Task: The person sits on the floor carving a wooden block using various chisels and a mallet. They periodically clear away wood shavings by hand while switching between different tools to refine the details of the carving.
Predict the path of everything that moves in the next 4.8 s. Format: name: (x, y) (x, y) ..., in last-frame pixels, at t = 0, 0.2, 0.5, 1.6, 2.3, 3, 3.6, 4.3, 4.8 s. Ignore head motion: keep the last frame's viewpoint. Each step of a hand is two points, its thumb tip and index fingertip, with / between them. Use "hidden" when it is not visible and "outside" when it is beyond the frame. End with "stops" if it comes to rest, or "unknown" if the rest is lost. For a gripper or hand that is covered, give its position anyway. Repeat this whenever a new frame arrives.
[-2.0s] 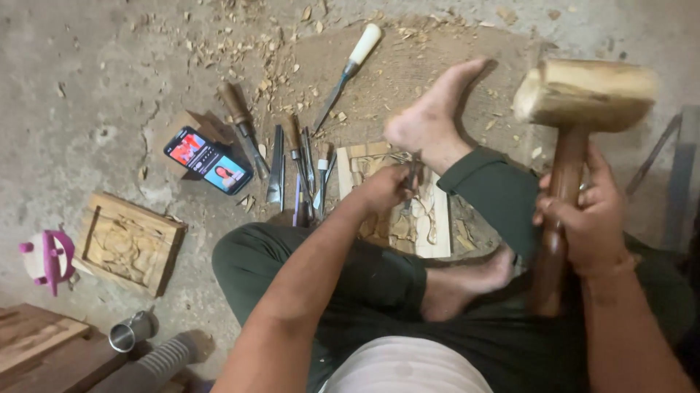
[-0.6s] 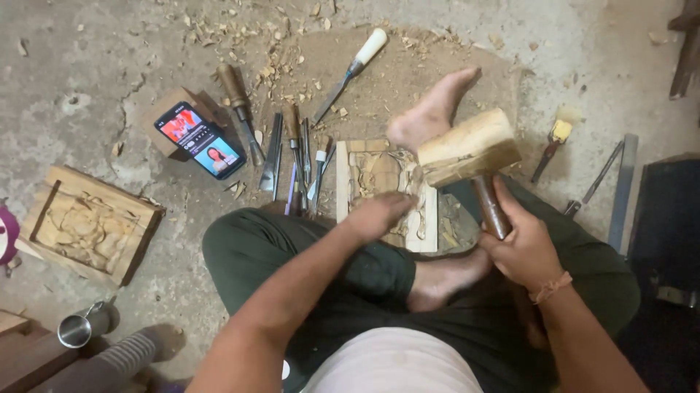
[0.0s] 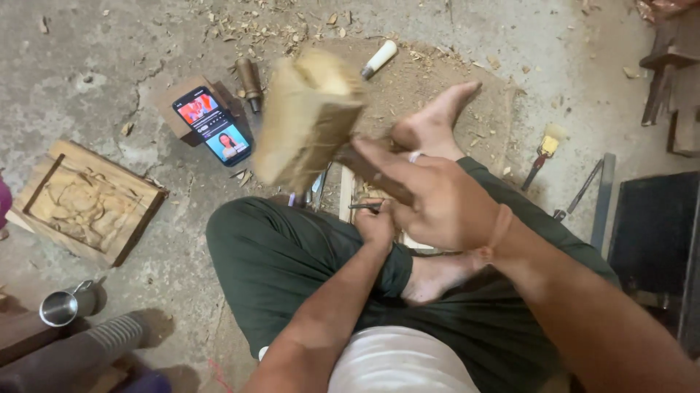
wooden mallet: (339, 142) (275, 152) (352, 198) (401, 171) (548, 145) stops
chisel with brown wooden handle: (299, 136) (299, 136) (299, 136) (299, 136) (299, 136) (438, 253) (436, 259) (435, 249) (429, 256)
thin all-metal chisel: (369, 206) (358, 210) hidden hidden (343, 127) stops
left hand: (389, 201)/(384, 201) (385, 198)/(388, 193) (389, 196)/(390, 190) (393, 205)/(391, 197) (309, 146)/(298, 136) (435, 242)/(445, 231) (436, 245)/(439, 234) (437, 237)/(437, 224) (437, 236)/(437, 224)
right hand: (395, 203)/(358, 135) (366, 204)/(302, 153) (354, 200)/(333, 198) (457, 204)/(414, 165) (554, 186)/(571, 158) (452, 252)/(454, 236) (450, 246)/(446, 237) (446, 241)/(444, 234) (437, 244)/(437, 238)

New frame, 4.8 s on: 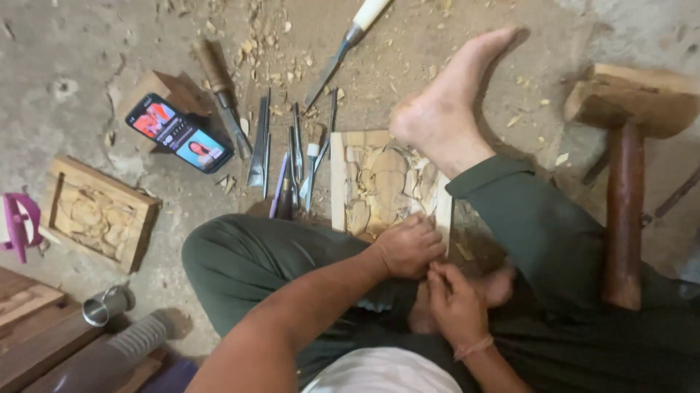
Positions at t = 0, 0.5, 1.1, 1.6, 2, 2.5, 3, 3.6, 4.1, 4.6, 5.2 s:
wooden mallet: (628, 136) (628, 136) (628, 136) (628, 136) (628, 136) (628, 136) (615, 152) (626, 154) (569, 252) (448, 275) (499, 276)
chisel with brown wooden handle: (440, 265) (444, 250) (448, 237) (444, 220) (296, 116) stops
thin all-metal chisel: (331, 118) (331, 118) (331, 118) (331, 118) (331, 118) (331, 118) (341, 158) (353, 207) (378, 204) (374, 202) (370, 199)
left hand: (437, 261)/(437, 247) (438, 259)/(438, 244) (442, 251)/(440, 233) (409, 231)/(414, 214) (275, 137)/(273, 130) (314, 139)/(319, 131) (332, 86)/(318, 91) (374, 211)/(368, 206) (390, 210)/(388, 211) (412, 228)/(416, 210) (386, 201)/(382, 197)
right hand: (434, 272)/(436, 262) (439, 266)/(440, 254) (448, 248)/(448, 239) (450, 273)/(462, 241) (618, 250)/(639, 236) (590, 244)/(610, 223) (578, 225)/(623, 179) (586, 207)/(634, 157) (509, 328)/(592, 270) (474, 352)/(471, 296) (487, 360)/(527, 300)

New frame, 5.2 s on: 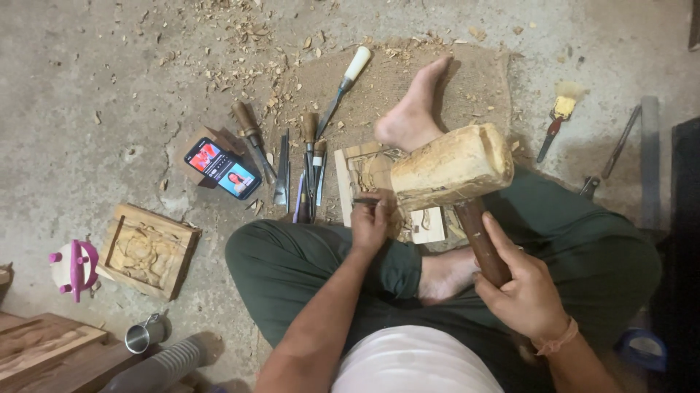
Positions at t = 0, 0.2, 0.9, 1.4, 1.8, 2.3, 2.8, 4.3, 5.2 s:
wooden mallet: (465, 202) (459, 205) (420, 200) (458, 197) (449, 215) (449, 217) (482, 189) (434, 199) (432, 205)
thin all-metal chisel: (369, 202) (375, 204) (369, 190) (365, 180) (386, 189) (363, 188) (363, 201) hidden hidden
left hand: (382, 201)/(378, 199) (387, 204)/(386, 204) (408, 216)/(409, 191) (386, 183)/(389, 185) (404, 197)/(405, 193) (377, 188)/(379, 184) (380, 198)/(377, 196) (411, 211)/(395, 188) (426, 208)/(416, 183)
right hand: (478, 279)/(488, 213) (473, 281)/(483, 215) (435, 239)/(447, 190) (432, 236)/(442, 187) (430, 239)/(438, 190) (435, 241)/(442, 191) (487, 254)/(505, 194) (479, 250)/(456, 214) (468, 250)/(449, 212)

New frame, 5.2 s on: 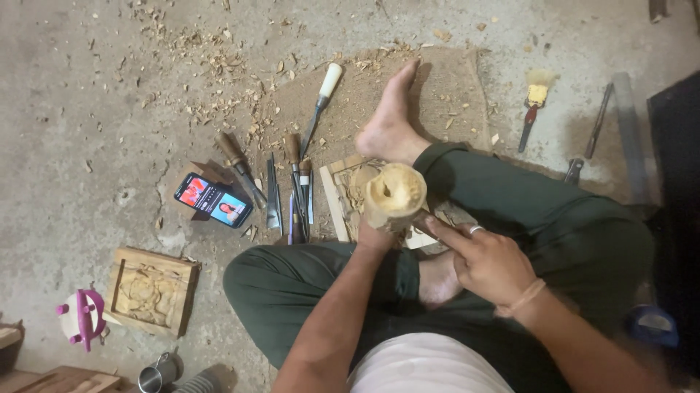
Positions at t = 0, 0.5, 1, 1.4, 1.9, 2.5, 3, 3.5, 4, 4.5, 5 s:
wooden mallet: (413, 212) (433, 202) (399, 197) (374, 207) (367, 205) (368, 200) (367, 204) (382, 211) (485, 132) (479, 136) (487, 141)
left hand: (412, 212)/(399, 188) (375, 213)/(383, 204) (390, 210)/(387, 197) (389, 218)/(385, 197) (389, 223)/(385, 218) (383, 211)/(382, 201) (395, 223)/(400, 227) (398, 224)/(397, 219) (277, 205)/(273, 201) (285, 209)/(280, 209) (285, 208)/(287, 210)
right hand: (454, 251)/(430, 217) (465, 255)/(458, 207) (439, 240)/(413, 206) (434, 248)/(395, 217) (434, 244)/(385, 211) (430, 231)/(388, 206) (429, 234)/(378, 205) (437, 240)/(396, 206) (488, 177)/(494, 135) (516, 191)/(522, 158) (407, 313)/(396, 282)

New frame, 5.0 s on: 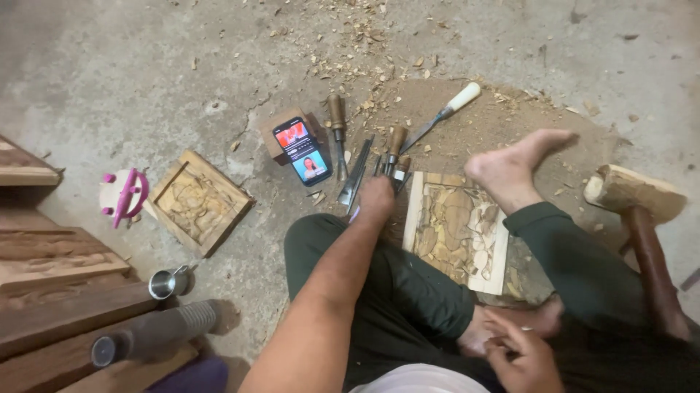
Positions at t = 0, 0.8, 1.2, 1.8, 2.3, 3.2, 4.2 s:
chisel with brown wooden handle: (393, 159) (483, 310) (506, 325) (483, 324) (473, 336) (471, 336) (483, 320)
left hand: (386, 187)/(385, 190) (444, 288)/(456, 287) (497, 296)/(512, 284) (495, 301)/(505, 290) (495, 305)/(501, 294) (493, 297)/(497, 291) (496, 287)/(501, 276)
right hand: (491, 344)/(489, 309) (508, 309)/(516, 276) (504, 307)/(508, 296) (499, 313)/(500, 302) (503, 306)/(503, 300) (494, 308)/(497, 301) (501, 303)/(506, 288)

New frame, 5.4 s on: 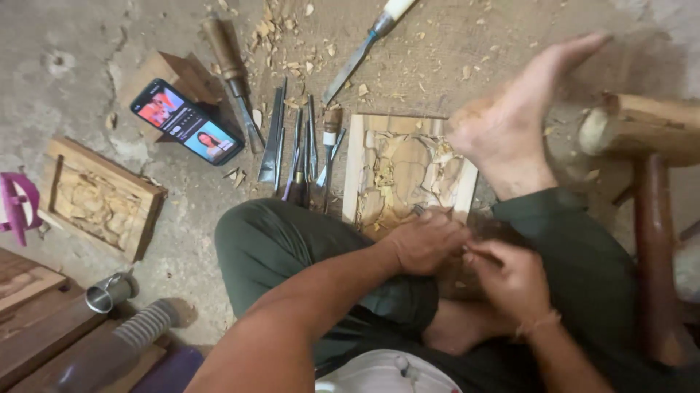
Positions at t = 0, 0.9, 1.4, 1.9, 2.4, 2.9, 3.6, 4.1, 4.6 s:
chisel with brown wooden handle: (468, 249) (462, 259) (452, 277) (458, 282) (458, 272) (455, 281) (453, 287) (454, 289) (449, 281)
left hand: (454, 256)/(467, 233) (449, 260)/(461, 242) (413, 259)/(431, 229) (393, 238)/(364, 194) (410, 246)/(379, 191) (452, 273)/(462, 265) (455, 274)/(461, 267) (457, 276)/(465, 269) (450, 273)/(459, 265)
right hand: (469, 258)/(468, 245) (468, 277)/(463, 260) (450, 300)/(456, 276) (445, 306)/(459, 274) (446, 294)/(458, 264) (448, 292)/(459, 277) (445, 295)/(455, 283) (447, 295)/(457, 283) (444, 286)/(453, 279)

